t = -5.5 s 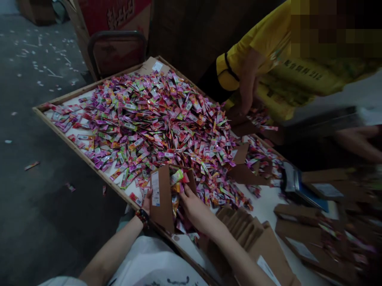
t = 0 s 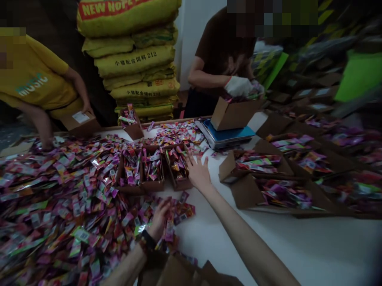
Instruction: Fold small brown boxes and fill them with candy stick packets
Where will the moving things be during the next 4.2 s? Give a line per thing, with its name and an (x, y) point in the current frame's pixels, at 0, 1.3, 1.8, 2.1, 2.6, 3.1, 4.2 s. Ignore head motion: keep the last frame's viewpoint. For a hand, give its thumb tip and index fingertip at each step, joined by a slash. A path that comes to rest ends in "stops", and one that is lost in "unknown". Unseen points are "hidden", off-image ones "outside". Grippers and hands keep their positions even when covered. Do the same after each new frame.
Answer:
left hand: (172, 202)/(172, 198) outside outside unknown
right hand: (192, 169)/(185, 157) outside outside outside outside unknown

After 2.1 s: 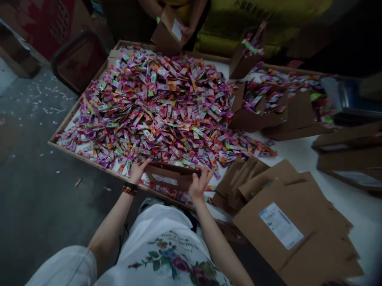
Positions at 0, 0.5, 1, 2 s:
small brown cardboard box: (171, 178) (184, 197) (178, 195) (182, 195)
right hand: (196, 174)/(196, 166) (191, 191)/(201, 180) (185, 217)/(184, 190) (185, 154)/(193, 134)

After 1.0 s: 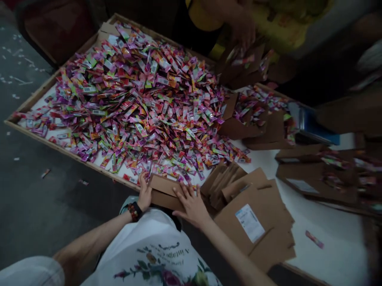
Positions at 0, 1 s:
left hand: (150, 182)/(148, 171) (161, 204)/(178, 182)
right hand: (172, 214)/(173, 188) (176, 152)/(187, 133)

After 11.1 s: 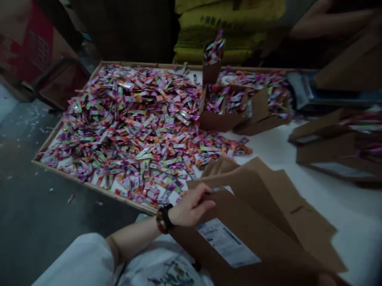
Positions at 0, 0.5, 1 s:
small brown cardboard box: (239, 237) (118, 173) (110, 175)
left hand: (215, 202)/(214, 195) (87, 162)/(94, 164) unknown

